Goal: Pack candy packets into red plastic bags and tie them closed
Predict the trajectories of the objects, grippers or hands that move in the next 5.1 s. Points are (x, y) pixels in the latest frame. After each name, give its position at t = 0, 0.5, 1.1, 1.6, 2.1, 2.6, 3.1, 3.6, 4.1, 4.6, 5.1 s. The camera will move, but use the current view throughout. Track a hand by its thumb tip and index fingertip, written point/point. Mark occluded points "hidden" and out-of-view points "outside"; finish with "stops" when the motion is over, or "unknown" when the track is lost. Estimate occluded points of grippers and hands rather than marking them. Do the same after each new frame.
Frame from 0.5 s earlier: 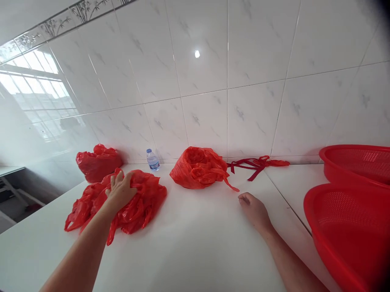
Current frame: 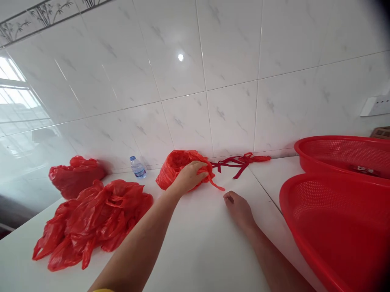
red plastic bag: (201, 172) (206, 179) (207, 187) (223, 187) (224, 204) (225, 227) (188, 205) (209, 202) (213, 215) (201, 218) (194, 212)
left hand: (205, 174)/(207, 168) (203, 183)/(205, 185) (203, 208)/(206, 198) (204, 191)/(202, 181) (202, 190)/(198, 175) (212, 238)/(220, 229) (191, 213)/(194, 213) (175, 206)/(176, 206) (198, 221)/(200, 226) (180, 207)/(183, 208) (159, 200)/(161, 198)
right hand: (228, 200)/(225, 202) (223, 194)/(216, 189) (211, 188)/(212, 180) (237, 183)/(238, 182) unknown

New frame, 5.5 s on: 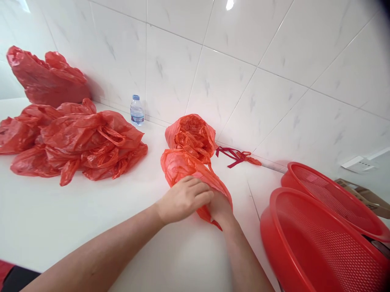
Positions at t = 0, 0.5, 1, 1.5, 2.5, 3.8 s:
red plastic bag: (190, 174) (196, 190) (204, 196) (200, 201) (192, 201) (196, 201)
left hand: (201, 196)/(209, 199) (170, 188)/(179, 179) (194, 189)/(199, 184) (191, 215)/(195, 184) (178, 175)/(179, 174) (176, 175)/(179, 174)
right hand: (203, 192)/(202, 190) (206, 203)/(209, 199) (206, 196)/(208, 186) (196, 198)/(199, 179) (201, 203)/(204, 186) (267, 226)/(274, 208)

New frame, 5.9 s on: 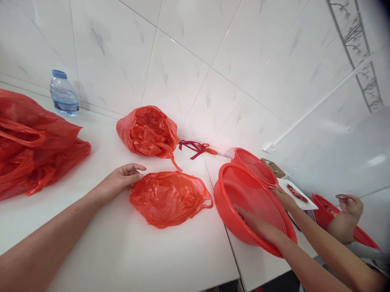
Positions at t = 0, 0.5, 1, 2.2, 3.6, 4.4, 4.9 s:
red plastic bag: (169, 198) (171, 200) (170, 199) (170, 197) (171, 198) (177, 199) (177, 200)
bunch of red candy packets: hidden hidden (248, 212) (165, 192) (165, 191) (166, 192) (172, 188)
left hand: (145, 175)/(146, 171) (148, 184)/(149, 176) (147, 182)/(148, 177) (144, 173)/(143, 170) (146, 175)/(145, 170) (158, 186)/(158, 170) (161, 188)/(162, 193)

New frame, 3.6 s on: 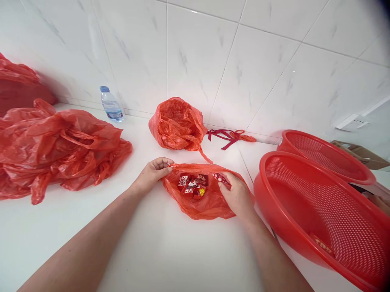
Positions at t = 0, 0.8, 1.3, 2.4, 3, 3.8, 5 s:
bunch of red candy packets: (194, 185) (195, 185) (201, 182) (206, 185) (205, 186) (203, 190) (199, 187)
left hand: (174, 169)/(173, 164) (186, 180)/(184, 163) (189, 182)/(191, 187) (199, 198)/(199, 183) (186, 184)/(195, 182) (178, 173)/(185, 167) (179, 169)/(178, 169)
right hand: (222, 181)/(218, 174) (204, 194)/(204, 184) (215, 187)/(212, 188) (213, 186)/(208, 179) (214, 189)/(211, 186) (225, 188)/(213, 187) (209, 185)/(205, 175)

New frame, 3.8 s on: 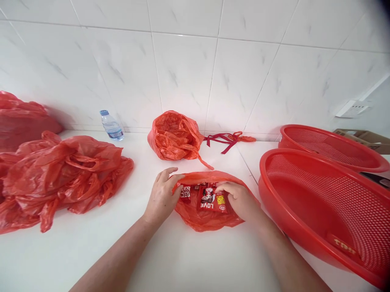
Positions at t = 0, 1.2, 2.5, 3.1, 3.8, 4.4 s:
red plastic bag: (208, 203) (206, 206) (204, 204) (207, 209) (188, 236) (192, 214)
left hand: (178, 184)/(185, 177) (178, 180)/(178, 180) (173, 179)/(172, 175) (139, 157)/(139, 158) (108, 187)/(116, 146) (173, 169)/(180, 169)
right hand: (228, 193)/(216, 194) (211, 192)/(205, 183) (240, 222)/(246, 198) (280, 190)/(286, 156) (257, 213)/(272, 181) (222, 172)/(214, 166)

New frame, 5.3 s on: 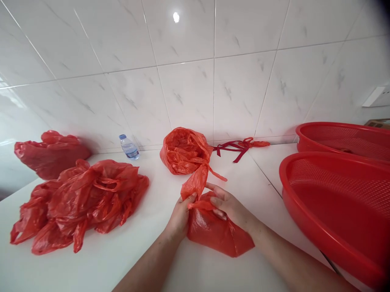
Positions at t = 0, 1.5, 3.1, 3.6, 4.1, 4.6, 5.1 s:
red plastic bag: (213, 223) (219, 227) (229, 219) (201, 215) (84, 175) (83, 174) (89, 173)
left hand: (197, 193)/(201, 196) (205, 202)/(210, 196) outside/(277, 280) (185, 208)/(191, 202) (73, 183)/(70, 180) (90, 165)/(75, 152) (190, 161)/(195, 158)
right hand: (211, 196)/(203, 186) (215, 204)/(212, 197) (239, 187)/(235, 183) (236, 185)/(234, 183) stops

